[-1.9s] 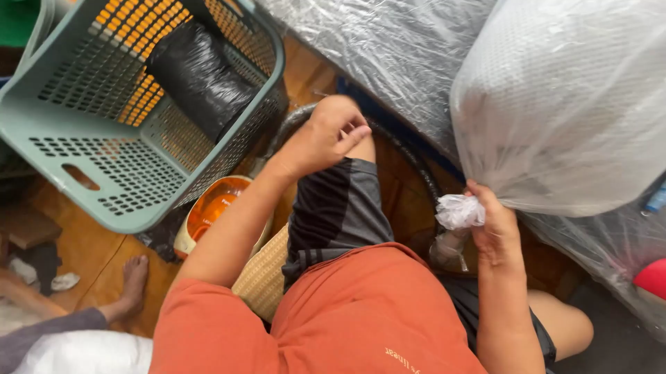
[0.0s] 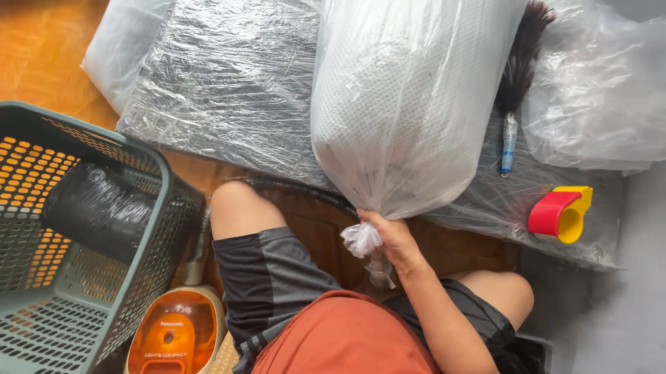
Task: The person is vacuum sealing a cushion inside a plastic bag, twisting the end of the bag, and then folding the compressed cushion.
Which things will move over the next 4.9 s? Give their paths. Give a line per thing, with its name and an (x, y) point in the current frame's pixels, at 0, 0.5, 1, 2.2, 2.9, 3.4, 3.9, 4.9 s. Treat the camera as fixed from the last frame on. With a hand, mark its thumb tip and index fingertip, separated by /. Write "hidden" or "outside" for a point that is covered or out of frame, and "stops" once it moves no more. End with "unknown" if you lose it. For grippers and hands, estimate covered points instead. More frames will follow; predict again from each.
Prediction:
white cushion in clear plastic bag: (406, 93) (406, 92) (404, 90) (393, 105) (410, 95) (408, 100) (403, 109) (401, 107)
vacuum hose with gray nozzle: (379, 270) (378, 270) (373, 282) (369, 299) hidden hidden hidden hidden
right hand: (358, 211)/(364, 214) (359, 211)/(366, 214) (355, 224)/(362, 230) (347, 242)/(361, 233) (347, 241)/(351, 231) (348, 241)/(349, 232) (350, 242)/(351, 236) (349, 243)/(349, 240)

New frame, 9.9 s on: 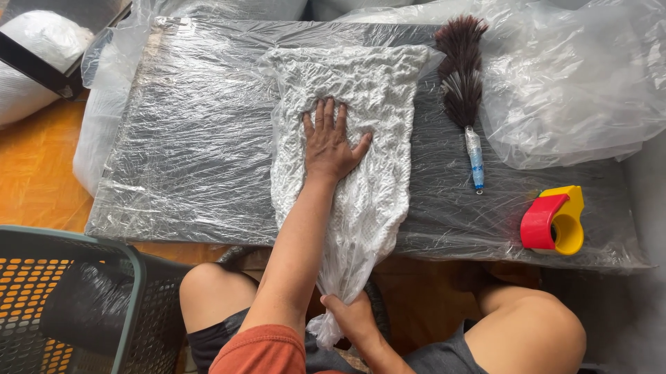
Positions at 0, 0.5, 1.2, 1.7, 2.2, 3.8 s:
left hand: (370, 133)/(343, 103) (370, 133)/(343, 103) (370, 133)/(343, 103) (373, 131)/(344, 101) (346, 84)/(330, 89) (358, 6)/(324, 36)

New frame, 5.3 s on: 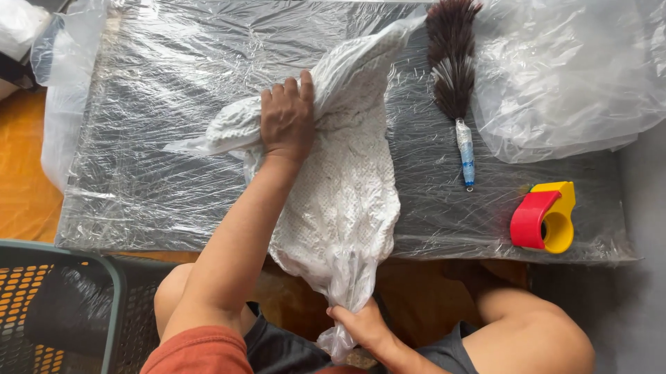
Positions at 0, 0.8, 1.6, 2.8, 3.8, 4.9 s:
white cushion in clear plastic bag: (333, 151) (345, 156) (340, 182) (339, 156) (326, 157) (327, 159)
left hand: (298, 96)/(302, 72) outside/(323, 45) (429, 168)/(400, 105) (407, 98)/(371, 73) (290, 112)/(260, 102) (351, 81)/(325, 80)

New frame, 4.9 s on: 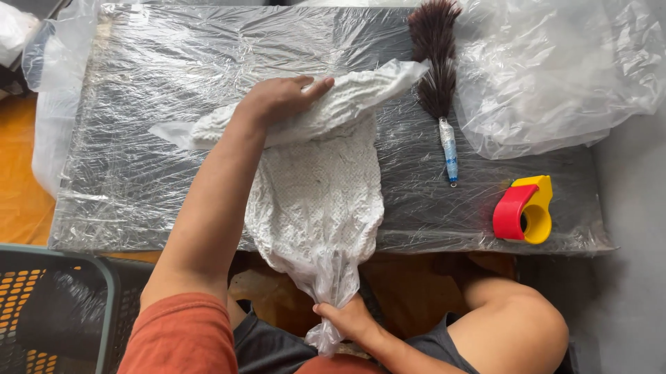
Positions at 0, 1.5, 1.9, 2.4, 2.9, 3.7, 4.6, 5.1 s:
white cushion in clear plastic bag: (314, 156) (348, 162) (348, 155) (353, 145) (346, 139) (329, 141) (324, 156) (331, 151)
vacuum hose with gray nozzle: hidden hidden (359, 310) (63, 84) hidden hidden hidden (332, 320)
left hand: (334, 80)/(312, 80) (373, 154)/(360, 78) (370, 141)/(342, 86) (363, 124)/(341, 78) (339, 120)/(309, 89) (280, 174)/(269, 188) (309, 300)/(344, 303) (312, 316)/(337, 308)
right hand: (317, 307)/(323, 293) (334, 286)/(342, 290) (339, 294)/(345, 298) (336, 293)/(342, 295) (333, 293)/(334, 276) (312, 276)/(321, 278) (310, 266)/(316, 277) (312, 240)/(310, 251)

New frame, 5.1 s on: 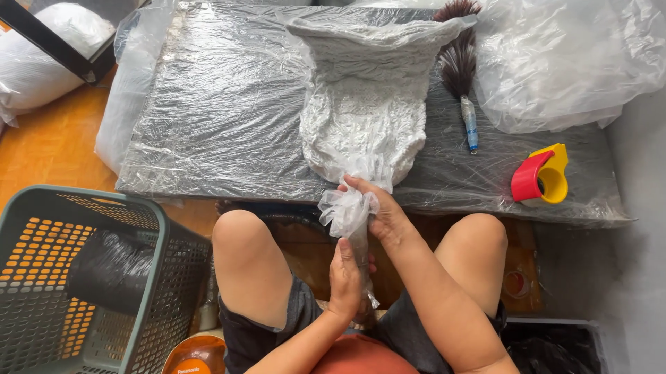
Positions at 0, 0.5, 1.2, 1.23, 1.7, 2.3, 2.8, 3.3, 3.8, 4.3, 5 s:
white cushion in clear plastic bag: (366, 96) (368, 92) (364, 95) (363, 95) (363, 94) (362, 95) (364, 96) (364, 95) (373, 90) (364, 104) (367, 110)
vacuum hose with gray nozzle: (359, 249) (358, 235) (351, 242) (351, 242) (348, 248) (350, 249) (352, 251) (355, 250) (355, 268) (279, 264) (343, 236)
left hand: (342, 241)/(363, 245) (357, 247)/(365, 255) (353, 260)/(359, 269) (353, 261)/(359, 269) (351, 268)/(358, 277) (352, 278)/(359, 285) (356, 282)/(360, 289) (358, 286)/(361, 292) (357, 328)/(354, 313) (291, 284)/(302, 275) (362, 235)/(344, 246)
right hand: (345, 175)/(342, 188) (349, 160)/(345, 177) (350, 154)/(336, 176) (350, 154)/(337, 176) (345, 161)/(338, 176) (346, 168)/(334, 169) (340, 170)/(336, 170) (345, 171)/(341, 172) (378, 166)/(380, 169) (364, 196)/(365, 194) (380, 198)/(385, 205)

